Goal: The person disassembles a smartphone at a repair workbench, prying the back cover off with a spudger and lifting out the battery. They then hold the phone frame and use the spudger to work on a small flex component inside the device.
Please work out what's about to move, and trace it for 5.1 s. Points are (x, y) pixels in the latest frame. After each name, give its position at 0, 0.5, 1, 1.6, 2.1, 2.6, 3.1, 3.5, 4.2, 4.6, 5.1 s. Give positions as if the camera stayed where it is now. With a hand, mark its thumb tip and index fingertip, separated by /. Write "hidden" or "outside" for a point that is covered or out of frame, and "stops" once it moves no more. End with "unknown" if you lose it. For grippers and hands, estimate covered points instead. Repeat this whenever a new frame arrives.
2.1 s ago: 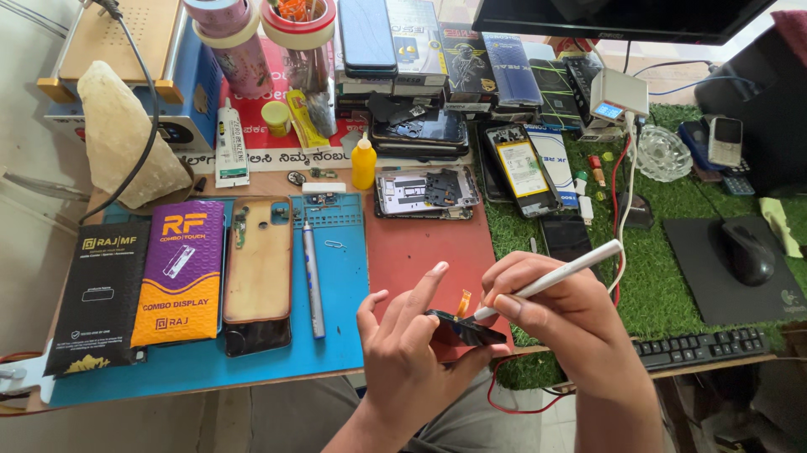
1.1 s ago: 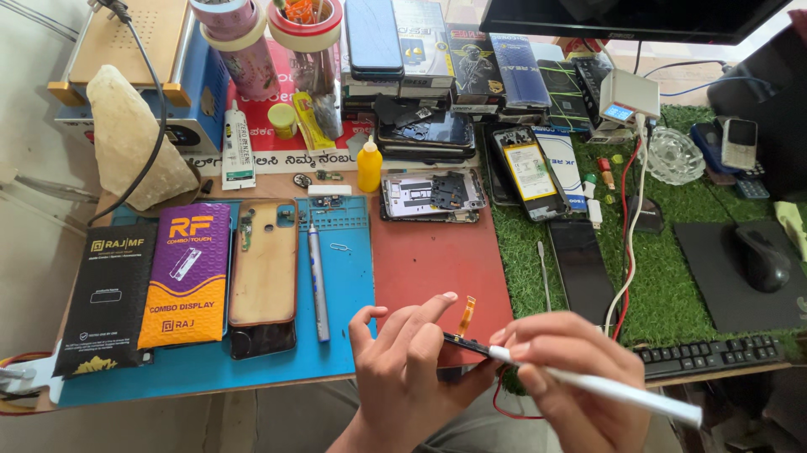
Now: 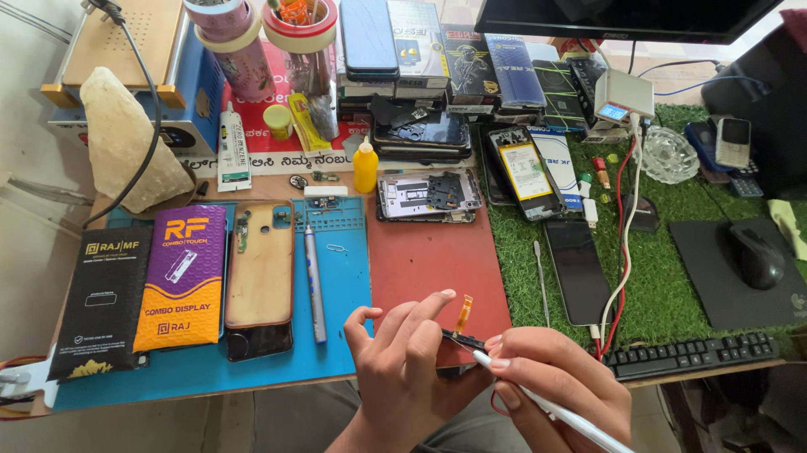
white pen-shaped spudger with blade tip: (550, 405) (546, 406) (545, 402) (559, 322) (551, 306) (566, 311) (559, 401) (542, 401) (542, 401) (518, 403) (557, 330)
left hand: (496, 353)/(439, 323) (495, 352)/(439, 323) (493, 350)/(438, 323) (498, 351)/(440, 323) (495, 352)/(443, 356) (497, 353)/(434, 351) (498, 354)/(436, 353) (498, 353)/(436, 344) (498, 355)/(440, 336) (493, 348)/(439, 334) (493, 352)/(445, 350)
right hand: (495, 383)/(501, 363) (494, 382)/(502, 364) (490, 377)/(497, 359) (514, 334)/(497, 332) (513, 327)/(499, 326) (522, 331)/(508, 325) (514, 382)/(516, 366) (502, 386)/(511, 366) (492, 382)/(496, 365) (478, 379)/(486, 367) (504, 349)/(494, 339)

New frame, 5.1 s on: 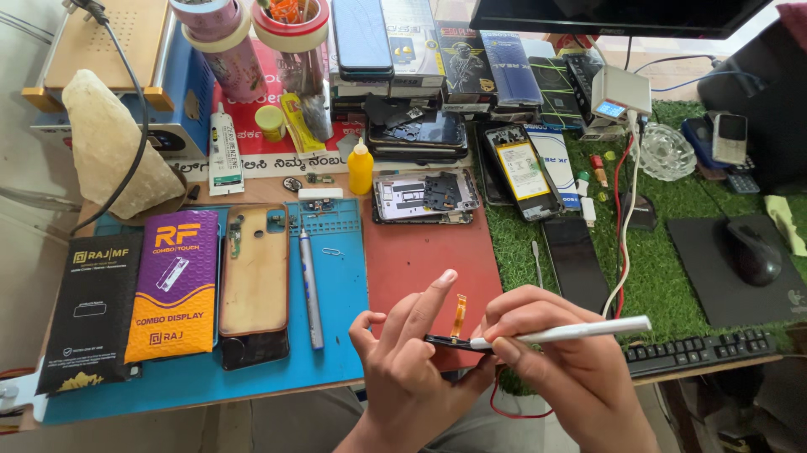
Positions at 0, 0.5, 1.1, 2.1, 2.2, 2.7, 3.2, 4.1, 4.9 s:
white pen-shaped spudger with blade tip: (557, 333) (553, 314) (558, 332) (547, 386) (546, 382) (540, 376) (543, 369) (568, 358) (567, 385)
left hand: (493, 355)/(444, 354) (496, 349)/(431, 340) (499, 351)/(426, 345) (499, 349)/(425, 344) (500, 351)/(426, 343) (500, 348)/(424, 341) (501, 350)/(425, 347) (504, 352)/(428, 348) (501, 352)/(432, 347)
right hand: (504, 353)/(493, 343) (510, 336)/(498, 330) (508, 348)/(497, 338) (494, 379)/(494, 360) (494, 379)/(495, 358) (491, 377)/(490, 356) (500, 371)/(499, 355) (533, 362)/(522, 342) (507, 369)/(508, 350)

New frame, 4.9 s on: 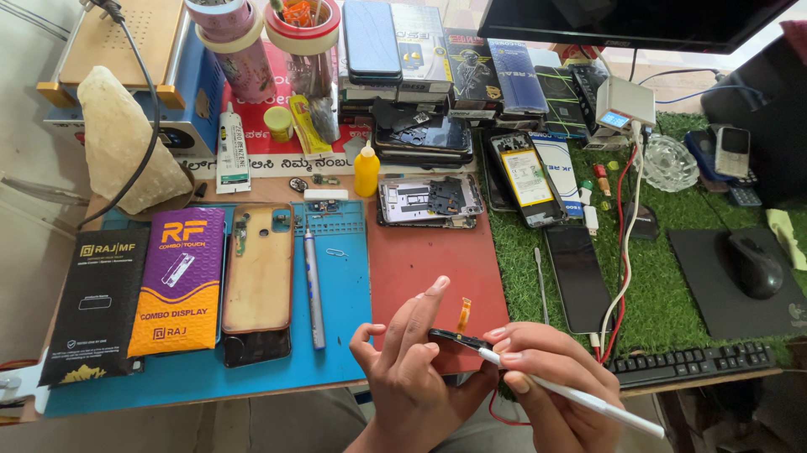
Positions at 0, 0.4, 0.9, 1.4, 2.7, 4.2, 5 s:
black phone frame with orange flex cable: (462, 340) (460, 341) (466, 352) (465, 352) (462, 352) (459, 356) (457, 349)
white pen-shaped spudger with blade tip: (567, 391) (568, 377) (556, 322) (562, 333) (573, 374) (546, 323) (569, 360)
left hand: (502, 357)/(433, 349) (498, 353)/(439, 359) (498, 354)/(439, 366) (497, 356)/(442, 369) (504, 365)/(436, 357) (496, 360)/(437, 376) (483, 349)/(441, 366)
right hand: (508, 374)/(509, 355) (508, 365)/(504, 352) (515, 337)/(503, 336) (521, 346)/(510, 340) (514, 371)/(506, 361) (503, 345)/(492, 345) (513, 362)/(506, 353)

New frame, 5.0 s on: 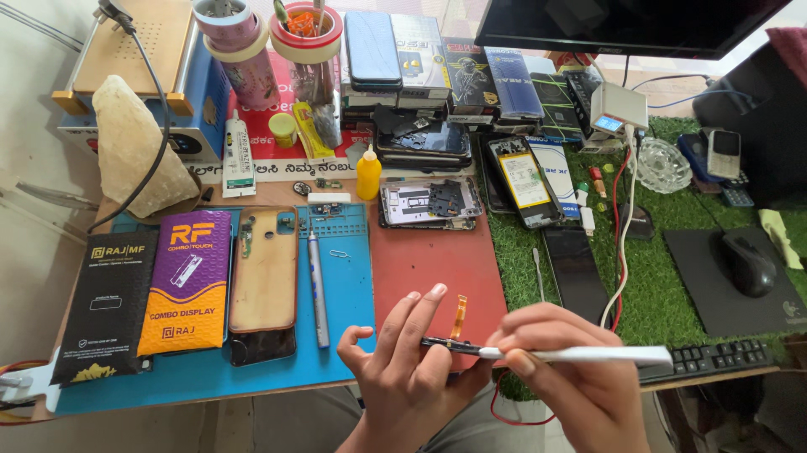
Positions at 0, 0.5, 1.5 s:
white pen-shaped spudger with blade tip: (567, 355) (549, 409) (562, 339)
left hand: (484, 347)/(443, 364) (483, 357)/(440, 353) (496, 349)/(444, 341)
right hand: (514, 358)/(506, 349) (495, 389)/(507, 371) (512, 352)/(502, 346)

